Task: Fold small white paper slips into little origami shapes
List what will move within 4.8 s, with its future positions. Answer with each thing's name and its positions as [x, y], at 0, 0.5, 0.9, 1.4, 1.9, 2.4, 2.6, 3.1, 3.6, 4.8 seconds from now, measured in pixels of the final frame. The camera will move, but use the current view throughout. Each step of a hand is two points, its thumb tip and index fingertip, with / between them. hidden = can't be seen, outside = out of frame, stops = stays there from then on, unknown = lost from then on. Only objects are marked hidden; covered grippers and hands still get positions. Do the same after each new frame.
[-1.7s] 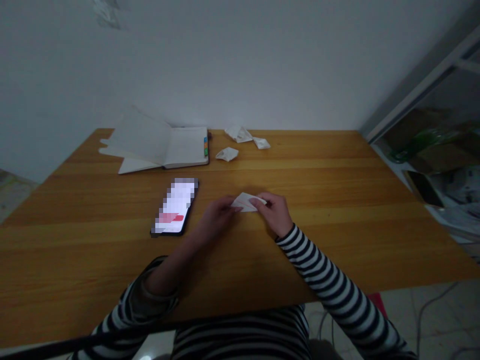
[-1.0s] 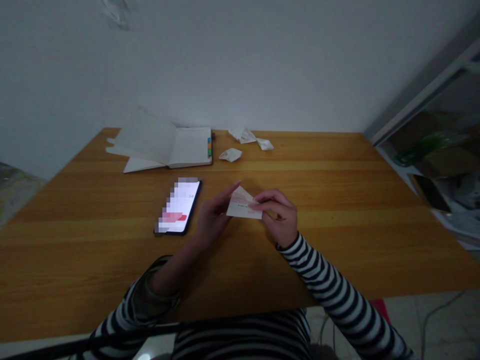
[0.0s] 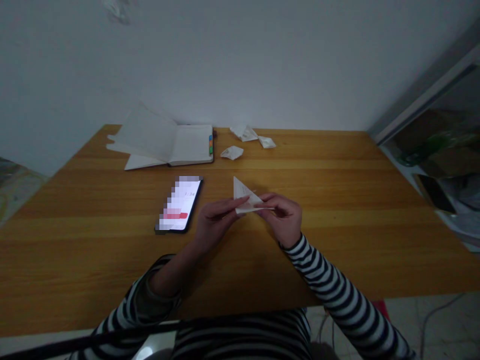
left hand: [245, 211]/[249, 201] [244, 204]/[247, 203] [244, 198]/[242, 205] [246, 199]/[232, 196] [246, 197]/[238, 184] [245, 197]/[243, 187] [246, 198]/[244, 189] [254, 201]/[252, 196] [251, 202]/[253, 199] [239, 193]/[245, 196]
right hand: [255, 210]/[257, 210] [255, 204]/[264, 211] [252, 201]/[263, 210] [251, 198]/[266, 206] [255, 193]/[254, 194] [257, 194]/[258, 184] [257, 192]/[256, 184] [251, 198]/[250, 183] [250, 199]/[249, 189] [249, 204]/[244, 196]

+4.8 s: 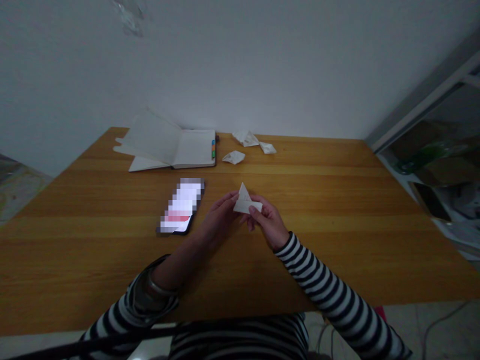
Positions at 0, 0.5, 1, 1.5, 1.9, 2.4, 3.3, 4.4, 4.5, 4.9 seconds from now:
left hand: [240, 197]/[246, 200] [239, 201]/[226, 182] [236, 199]/[220, 179] [234, 198]/[219, 180] [232, 200]/[220, 180] [239, 203]/[232, 198] [244, 200]/[250, 202] [247, 218]/[244, 198] [245, 209]/[245, 200] [240, 200]/[238, 203]
right hand: [250, 207]/[245, 200] [257, 202]/[247, 193] [254, 204]/[245, 197] [259, 200]/[245, 196] [261, 196]/[244, 200] [251, 214]/[246, 211] [256, 207]/[246, 200] [253, 210]/[250, 195] [256, 203]/[252, 198] [258, 200]/[257, 187]

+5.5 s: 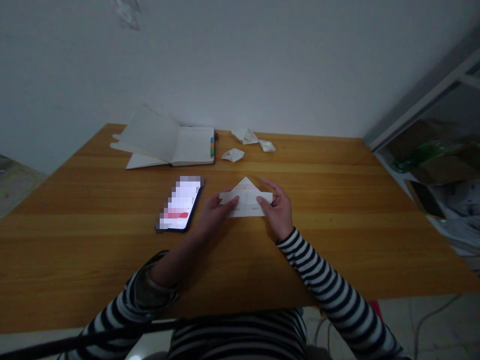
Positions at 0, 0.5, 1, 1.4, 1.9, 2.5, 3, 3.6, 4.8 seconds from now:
folded white paper with red marks: [247, 200] [252, 200] [252, 203] [249, 198] [247, 198] [247, 197] [250, 203] [254, 208] [249, 215]
left hand: [241, 198]/[241, 197] [243, 199]/[242, 189] [243, 201]/[240, 180] [244, 205]/[243, 196] [245, 208]/[242, 191] [238, 201]/[236, 192] [236, 209]/[242, 210] [243, 213]/[247, 219] [247, 216]/[247, 223]

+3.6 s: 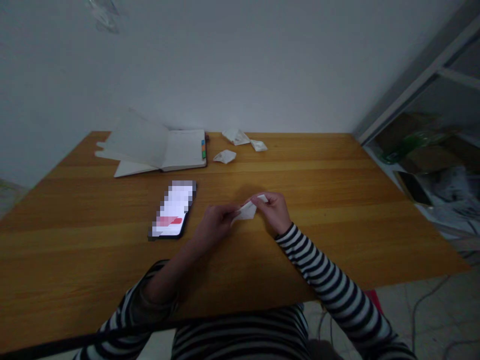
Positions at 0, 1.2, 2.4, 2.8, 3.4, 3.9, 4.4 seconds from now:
folded white paper with red marks: [248, 209] [244, 216] [234, 208] [234, 208] [241, 212] [246, 208] [237, 203]
left hand: [238, 214]/[242, 220] [242, 218]/[243, 224] [230, 207]/[234, 189] [233, 207]/[237, 192] [241, 207]/[246, 206] [245, 210]/[243, 211] [240, 203]/[234, 208]
right hand: [250, 197]/[248, 203] [235, 212]/[240, 189] [244, 208]/[235, 210] [246, 213]/[230, 219] [246, 203]/[239, 201] [249, 200]/[250, 193] [246, 205]/[240, 190]

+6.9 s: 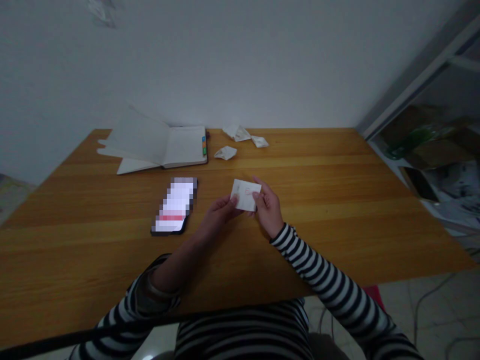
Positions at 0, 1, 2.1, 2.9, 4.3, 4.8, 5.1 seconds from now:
folded white paper with red marks: [246, 195] [241, 201] [241, 199] [240, 200] [245, 210] [247, 202] [230, 199]
left hand: [241, 197]/[248, 200] [239, 208]/[240, 195] [237, 200]/[238, 191] [229, 191]/[234, 185] [243, 203]/[248, 205] [240, 199]/[247, 196] [231, 193]/[234, 195]
right hand: [252, 193]/[251, 177] [248, 213]/[243, 193] [246, 201]/[244, 200] [253, 191]/[254, 186] [241, 208]/[242, 181] [246, 207]/[236, 186] [239, 215]/[240, 181]

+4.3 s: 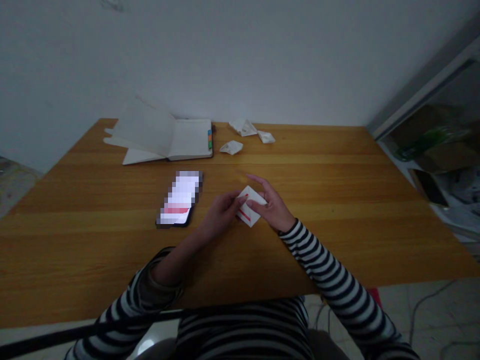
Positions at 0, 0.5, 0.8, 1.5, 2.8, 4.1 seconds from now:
folded white paper with red marks: [250, 206] [253, 198] [235, 194] [250, 195] [247, 187] [250, 201]
left hand: [249, 199]/[253, 201] [246, 194]/[252, 192] [237, 188]/[239, 190] [247, 212]/[250, 191] [236, 187]/[230, 174] [251, 203]/[261, 197]
right hand: [246, 203]/[248, 176] [251, 203]/[242, 181] [244, 210]/[247, 176] [261, 191]/[256, 184] [255, 189]/[264, 194] [249, 195]/[243, 182]

